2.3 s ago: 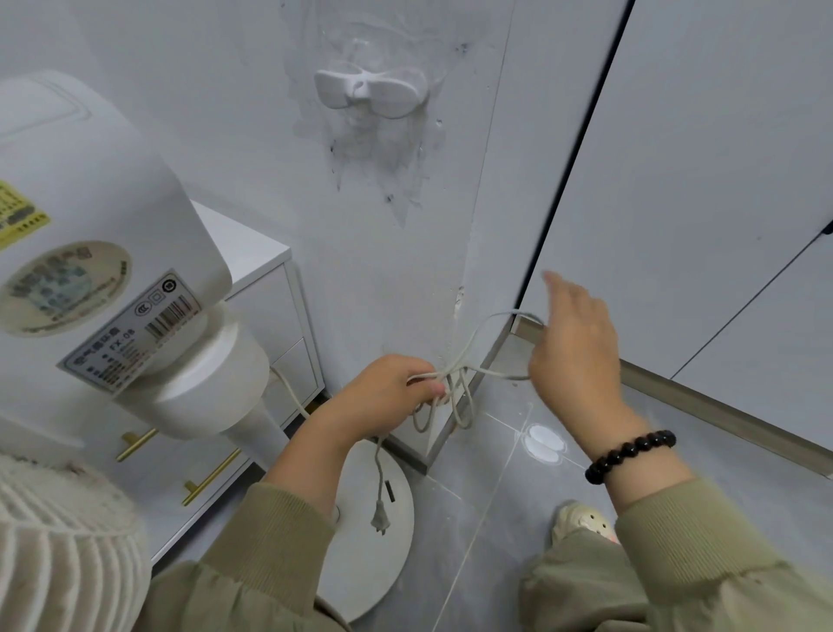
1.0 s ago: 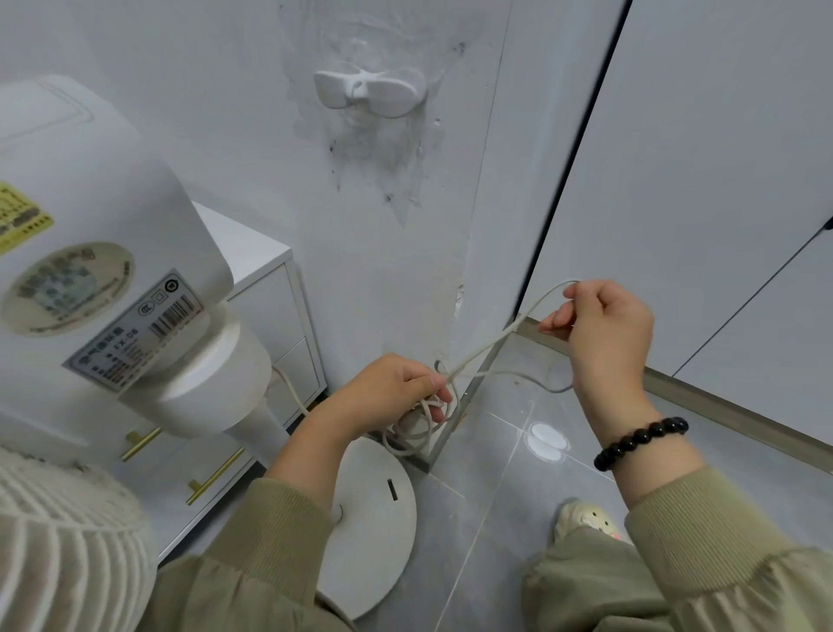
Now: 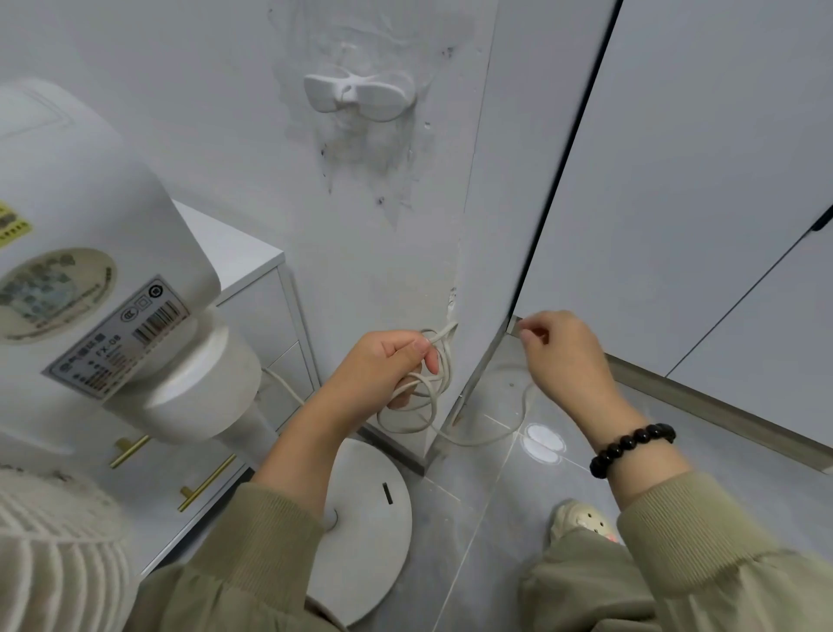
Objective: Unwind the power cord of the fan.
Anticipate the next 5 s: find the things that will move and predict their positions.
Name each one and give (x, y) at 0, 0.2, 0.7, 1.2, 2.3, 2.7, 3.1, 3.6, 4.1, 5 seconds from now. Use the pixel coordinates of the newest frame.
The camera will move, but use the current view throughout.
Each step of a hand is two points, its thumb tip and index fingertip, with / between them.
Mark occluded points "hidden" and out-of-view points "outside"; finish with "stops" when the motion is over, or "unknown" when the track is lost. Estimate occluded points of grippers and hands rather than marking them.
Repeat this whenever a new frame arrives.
white fan power cord with plug: (432, 384) (433, 388) (428, 396) (456, 387) (454, 379) (494, 319) (472, 383) (476, 355) (473, 355) (464, 381)
left hand: (424, 339)/(438, 376) (429, 342)/(441, 379) (435, 353)/(447, 383) (404, 346)/(403, 374) (359, 300)/(367, 307) (375, 352)/(383, 367) (382, 423)/(424, 387) (405, 315)/(419, 350) (383, 334)/(389, 363) (438, 323)/(432, 300)
right hand: (528, 328)/(515, 325) (461, 363)/(445, 372) (430, 378)/(438, 385) (505, 345)/(485, 354) (484, 381)/(465, 389) (538, 320)/(547, 322) (516, 310)/(496, 328) (512, 354)/(485, 357) (546, 314)/(520, 339) (483, 320)/(473, 346)

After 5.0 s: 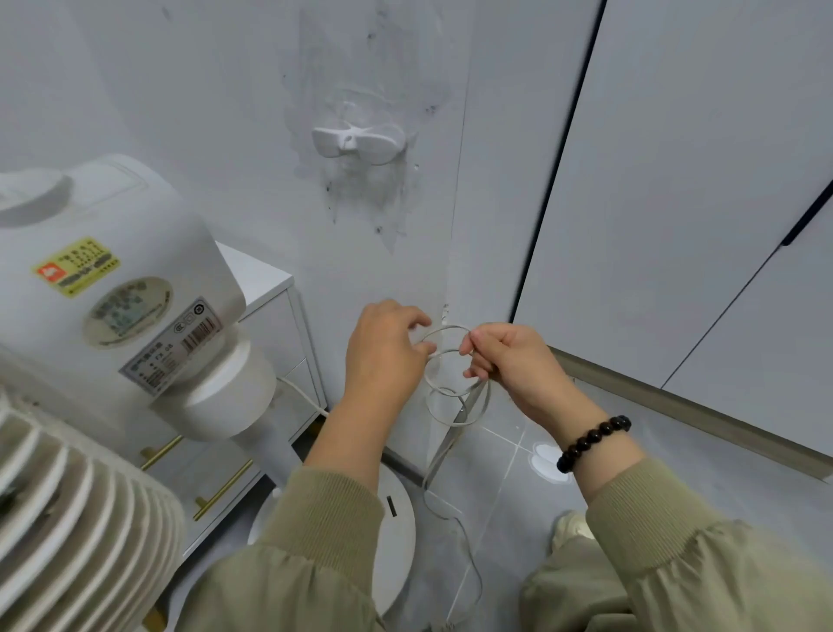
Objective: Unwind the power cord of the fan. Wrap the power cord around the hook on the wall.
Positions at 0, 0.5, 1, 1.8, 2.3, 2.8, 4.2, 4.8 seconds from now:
white fan power cord with plug: (456, 388) (504, 281) (532, 137) (375, 66) (342, 78) (347, 76) (301, 176) (308, 109)
left hand: (431, 336)/(426, 315) (423, 287)/(427, 290) (470, 199)/(462, 223) (303, 125)/(277, 130) (320, 152)/(295, 161) (320, 180)/(302, 177) (292, 180)/(294, 198) (286, 87)/(282, 112)
right hand: (472, 333)/(462, 356) (554, 289)/(524, 290) (568, 161)/(558, 158) (422, 52)/(404, 80) (407, 51)/(394, 29) (412, 22)/(395, 15) (379, 195)/(363, 190) (349, 184)/(304, 151)

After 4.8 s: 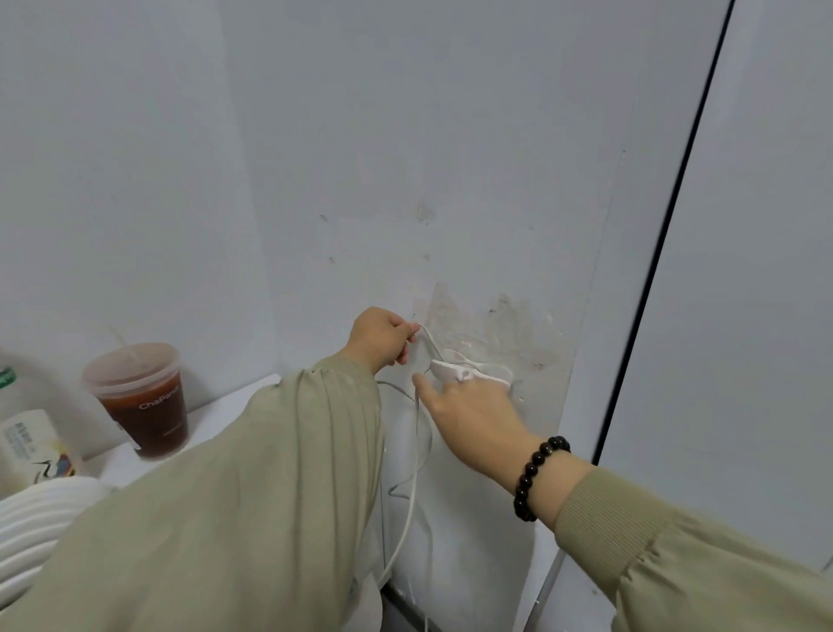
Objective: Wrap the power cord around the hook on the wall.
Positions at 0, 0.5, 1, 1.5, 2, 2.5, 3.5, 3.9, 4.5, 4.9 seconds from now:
white fan power cord with plug: (431, 341) (434, 344) (446, 333) (458, 292) (524, 270) (599, 280) (632, 297) (641, 275) (620, 236) (495, 436)
left hand: (415, 324)/(412, 345) (417, 326)/(416, 340) (435, 318)/(435, 330) (420, 279)/(422, 296) (473, 287)/(465, 317) (553, 281)/(530, 320) (535, 300)/(515, 339) (481, 352)/(479, 365) (394, 194)/(404, 228) (457, 359)/(487, 366)
right hand: (464, 413)/(427, 379) (495, 429)/(485, 455) (502, 383)/(487, 379) (476, 307)/(468, 344) (575, 294)/(573, 325) (662, 290)/(658, 311) (734, 332)/(737, 311) (732, 313)/(728, 357) (656, 363)/(643, 381) (611, 378)/(583, 380)

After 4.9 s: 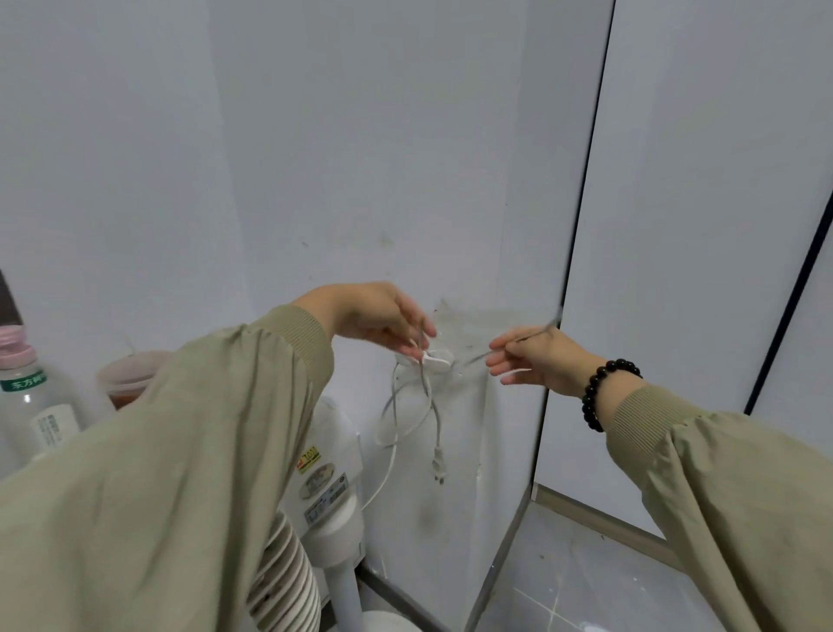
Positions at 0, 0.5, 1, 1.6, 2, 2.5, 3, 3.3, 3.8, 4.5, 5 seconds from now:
white fan power cord with plug: (436, 388) (466, 429) (450, 422) (471, 418) (467, 419) (448, 384) (480, 381) (477, 362) (465, 392) (470, 362) (459, 355)
left hand: (409, 337)/(428, 340) (394, 371)/(420, 365) (407, 397)/(424, 402) (436, 353)/(421, 363) (436, 327)/(421, 342) (421, 362)/(435, 359) (463, 378)/(467, 412) (455, 368)/(462, 383) (457, 374)/(464, 385) (432, 318)/(447, 326) (404, 316)/(417, 297)
right hand: (510, 348)/(492, 350) (493, 358)/(473, 362) (491, 378)/(512, 397) (494, 395)/(489, 402) (478, 415)/(491, 427) (486, 350)/(490, 359) (521, 322)/(518, 339) (522, 332)/(514, 341) (521, 313)/(511, 319) (457, 401)/(460, 403) (492, 382)/(471, 379)

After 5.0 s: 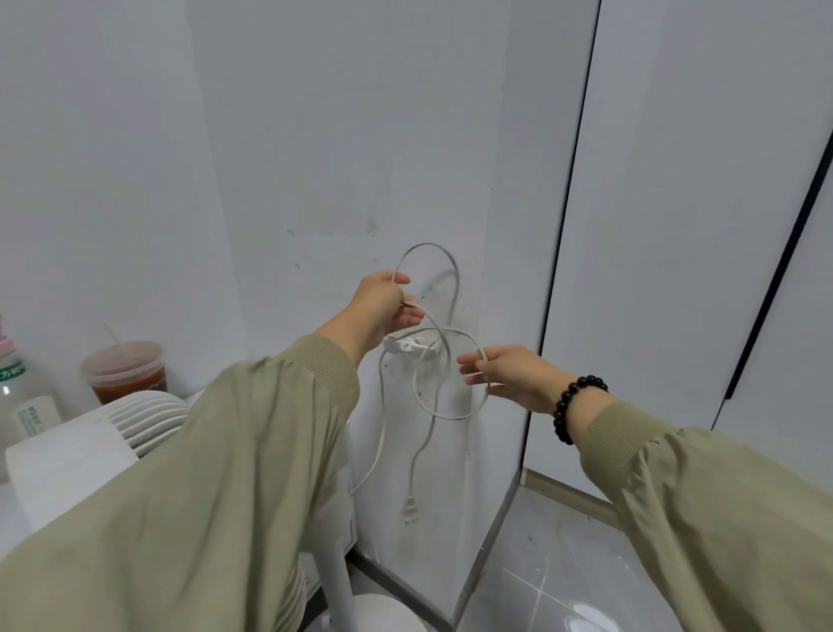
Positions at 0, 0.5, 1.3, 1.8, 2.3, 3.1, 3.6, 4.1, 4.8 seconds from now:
white fan power cord with plug: (445, 341) (456, 344) (440, 350) (446, 369) (432, 342) (438, 395) (427, 428) (459, 401) (486, 398)
left hand: (390, 303)/(403, 284) (363, 298)/(349, 245) (397, 273)/(411, 279) (413, 335)/(442, 326) (390, 361)/(394, 360) (421, 378)/(423, 381) (413, 400)/(417, 405) (418, 341)/(424, 344) (401, 350)/(426, 344)
right hand: (478, 367)/(458, 365) (479, 372)/(466, 382) (518, 374)/(510, 386) (520, 323)/(511, 333) (523, 314)/(495, 308) (503, 410)/(480, 404) (451, 375)/(450, 376) (526, 380)/(501, 381) (453, 324)/(462, 346)

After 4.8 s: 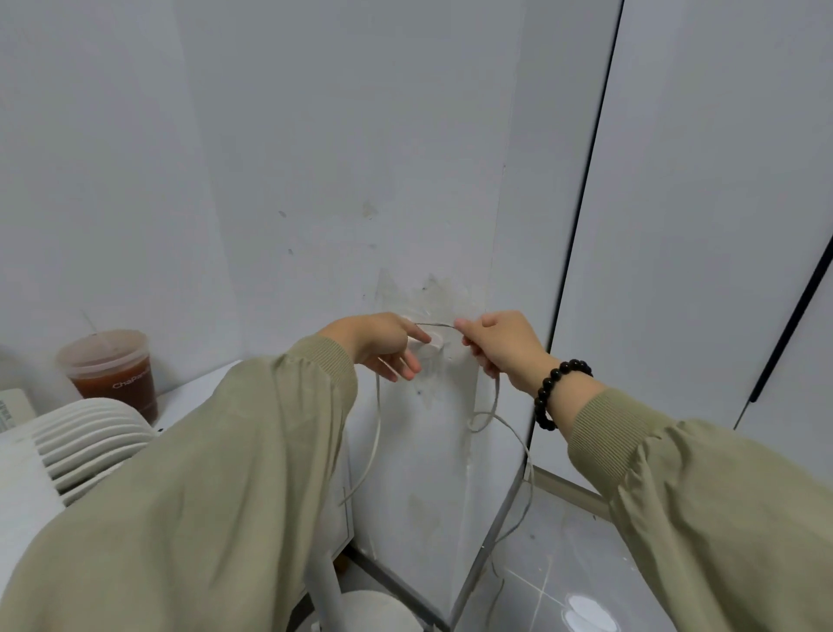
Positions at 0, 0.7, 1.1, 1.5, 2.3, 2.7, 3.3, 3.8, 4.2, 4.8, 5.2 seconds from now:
white fan power cord with plug: (492, 404) (492, 412) (443, 356) (433, 363) (412, 365) (421, 399) (393, 375) (387, 355) (372, 359) (370, 377) (364, 371)
left hand: (399, 347)/(427, 340) (380, 341)/(421, 344) (361, 328)/(366, 339) (369, 358)/(379, 368) (335, 375)/(359, 381) (344, 378)/(363, 388) (336, 385)/(367, 393) (344, 384)/(379, 368) (361, 364)/(356, 373) (371, 302)/(370, 315) (362, 286)/(361, 302)
right hand: (457, 320)/(466, 345) (502, 337)/(483, 351) (486, 375)/(471, 389) (464, 383)/(449, 391) (405, 377)/(401, 391) (413, 407)/(418, 425) (408, 382)/(400, 365) (412, 381)/(401, 356) (421, 376)/(409, 369) (417, 353)/(409, 349) (385, 307)/(404, 328)

